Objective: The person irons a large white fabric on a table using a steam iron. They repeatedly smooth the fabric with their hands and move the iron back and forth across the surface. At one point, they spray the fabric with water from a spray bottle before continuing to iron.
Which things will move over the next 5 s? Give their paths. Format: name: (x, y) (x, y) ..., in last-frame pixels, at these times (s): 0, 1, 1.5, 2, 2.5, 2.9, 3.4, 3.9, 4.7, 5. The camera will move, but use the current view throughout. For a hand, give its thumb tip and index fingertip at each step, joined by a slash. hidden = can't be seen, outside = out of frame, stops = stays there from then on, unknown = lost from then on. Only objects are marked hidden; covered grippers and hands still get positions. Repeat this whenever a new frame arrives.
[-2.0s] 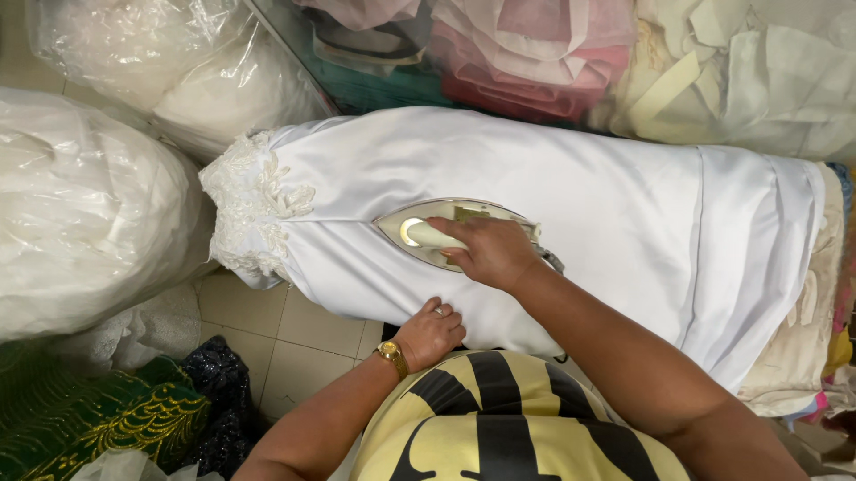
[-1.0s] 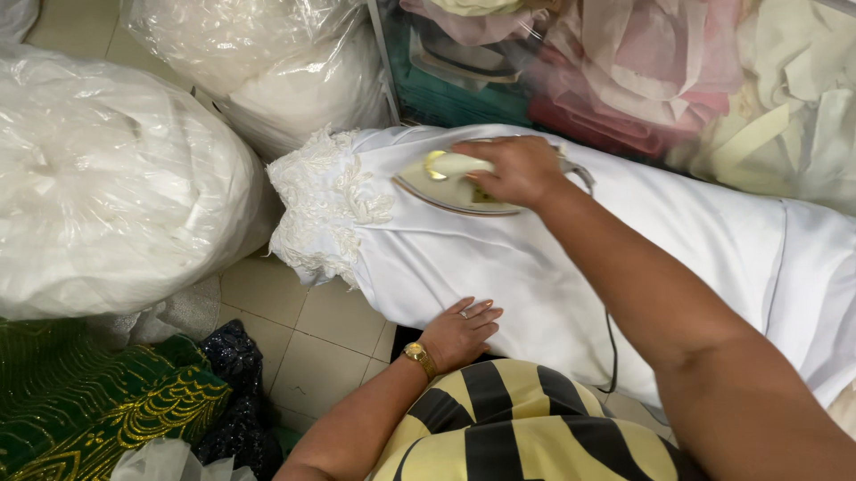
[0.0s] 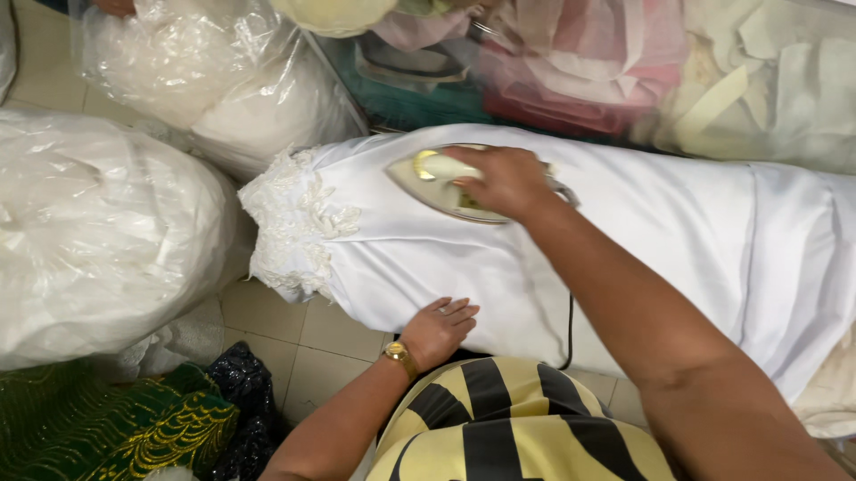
cream steam iron: (465, 182) (485, 252) (612, 279) (483, 253) (490, 197) (499, 241) (624, 210) (672, 328) (574, 182) (476, 182)
left hand: (470, 333)/(474, 325) (454, 337)/(448, 334) (455, 333)/(450, 333) (452, 336)/(446, 336) (451, 336)/(447, 335) (448, 336)/(443, 334) (443, 341)/(440, 331) (531, 299)/(538, 264) (534, 302)/(543, 267) (524, 334)/(536, 300)
right hand: (457, 180)/(442, 149) (471, 267)/(456, 240) (625, 297)/(616, 260) (470, 269)/(457, 238) (491, 200)/(483, 162) (483, 258)/(474, 218) (626, 206)/(626, 167) (667, 351)/(677, 311) (573, 179)/(565, 146) (461, 184)/(449, 150)

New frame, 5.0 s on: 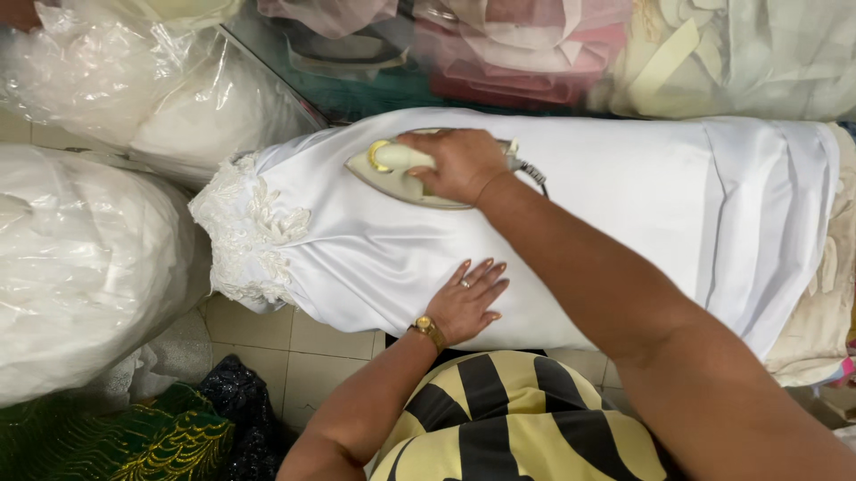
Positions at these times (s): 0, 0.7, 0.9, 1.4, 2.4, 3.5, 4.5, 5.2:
cream steam iron: (427, 168) (620, 266) (561, 261) (418, 249) (446, 258) (623, 287) (604, 205) (350, 186)
left hand: (500, 317)/(509, 281) (406, 308)/(405, 313) (415, 318)/(404, 318) (417, 322)/(405, 322) (415, 321)/(405, 319) (496, 267)/(496, 228) (448, 332)/(450, 304) (441, 321)/(447, 307)
right hand: (411, 173)/(395, 138) (651, 283)/(637, 247) (572, 278)/(559, 247) (405, 265)/(390, 233) (434, 274)/(423, 239) (624, 310)/(628, 271) (624, 214)/(630, 174) (329, 190)/(307, 164)

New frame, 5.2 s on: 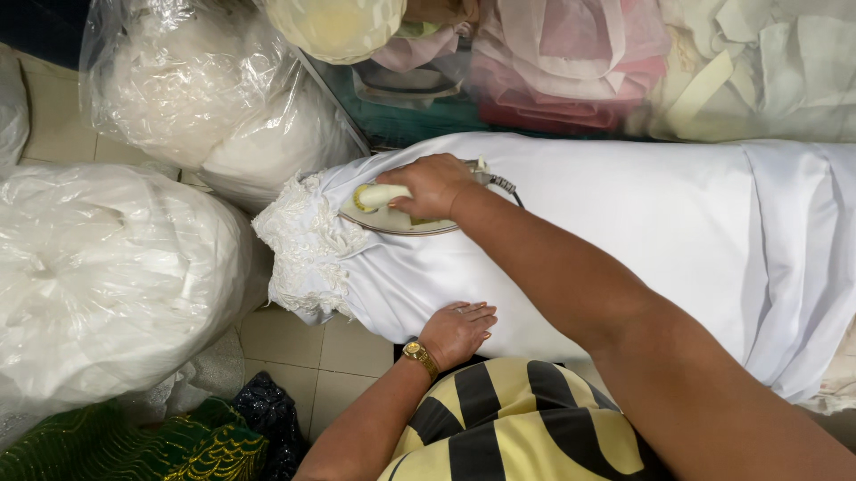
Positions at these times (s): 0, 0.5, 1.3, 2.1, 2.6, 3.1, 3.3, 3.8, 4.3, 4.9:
cream steam iron: (412, 199) (583, 196) (473, 245) (675, 294) (750, 278) (703, 273) (777, 360) outside outside outside
white satin dress with lace: (555, 250) (557, 246) (569, 247) (560, 247) (560, 245) (568, 245) (563, 244) (558, 233) (575, 246) (561, 243)
left hand: (491, 332)/(496, 318) (488, 326)/(496, 316) (485, 333)/(493, 324) (522, 296)/(532, 283) (547, 291)/(552, 258) (516, 268)/(521, 245) (509, 287)/(515, 266) (503, 297)/(506, 269) (484, 300)/(489, 278) (501, 297)/(503, 255)
right hand: (394, 202)/(373, 179) (592, 185)/(589, 149) (451, 258)/(439, 230) (659, 302)/(662, 258) (747, 280)/(766, 252) (659, 273)/(652, 234) (730, 331)/(715, 300) outside unknown

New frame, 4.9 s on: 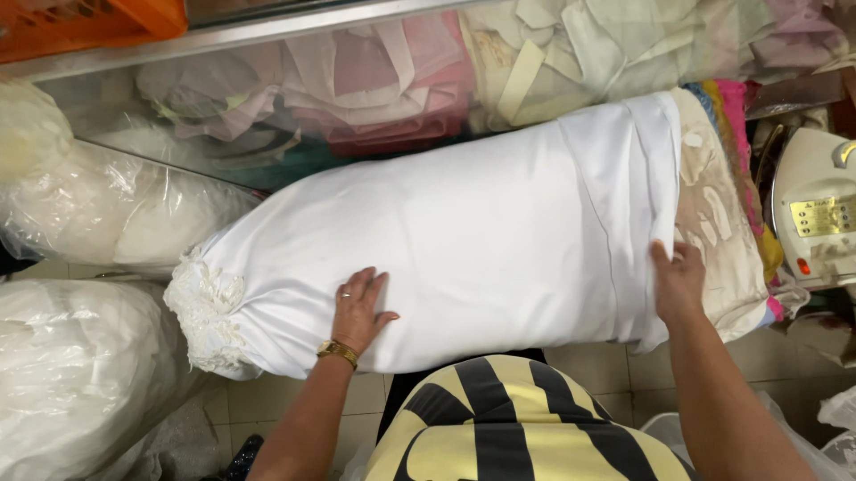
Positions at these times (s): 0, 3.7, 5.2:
cream steam iron: (816, 207) hidden (464, 266)
white satin dress with lace: (435, 254) (467, 255) (472, 261)
left hand: (398, 317)/(386, 277) (453, 371)/(463, 361) (291, 219)/(289, 225)

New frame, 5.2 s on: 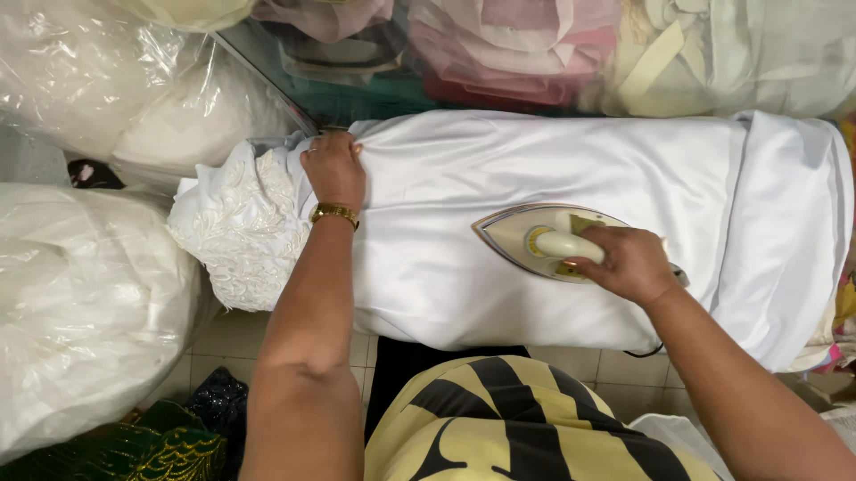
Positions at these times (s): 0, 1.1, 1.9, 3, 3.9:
cream steam iron: (559, 242) (597, 270) (518, 248) (647, 266) (627, 198)
white satin dress with lace: (508, 230) (510, 212) (510, 212) (510, 212) (480, 205)
large plastic bag of white fabric: (87, 314) (115, 352) (233, 348) (228, 344) (228, 344)
left hand: (357, 143)/(353, 149) (274, 357)/(247, 375) (246, 399)/(241, 394) (383, 335)/(369, 330) (447, 327)/(443, 320)
right hand: (571, 262)/(581, 240) (618, 292)/(620, 262) (542, 266)/(550, 233) (668, 269)/(676, 265) (644, 187)/(658, 188)

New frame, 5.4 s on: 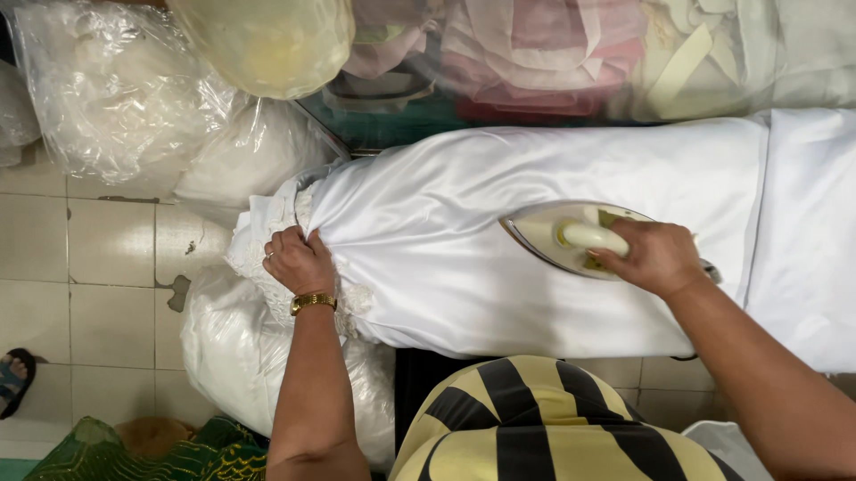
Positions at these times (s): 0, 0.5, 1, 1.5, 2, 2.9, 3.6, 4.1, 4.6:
cream steam iron: (586, 240) (502, 254) (548, 213) (403, 205) (401, 214) (564, 206) (520, 193) (445, 218) (602, 231)
left hand: (314, 236)/(303, 236) (371, 208)/(344, 179) (349, 180)/(345, 184) (316, 234)/(314, 223) (332, 267)/(321, 255) (367, 272)/(378, 258) (357, 220)/(352, 224) (333, 232)/(334, 228) (412, 282)/(415, 280)
right hand: (595, 259)/(604, 229) (498, 283)/(506, 257) (556, 228)/(573, 206) (394, 223)/(402, 199) (386, 229)/(398, 208) (571, 216)/(581, 189) (521, 205)/(535, 181) (428, 232)/(445, 210) (593, 242)/(607, 212)

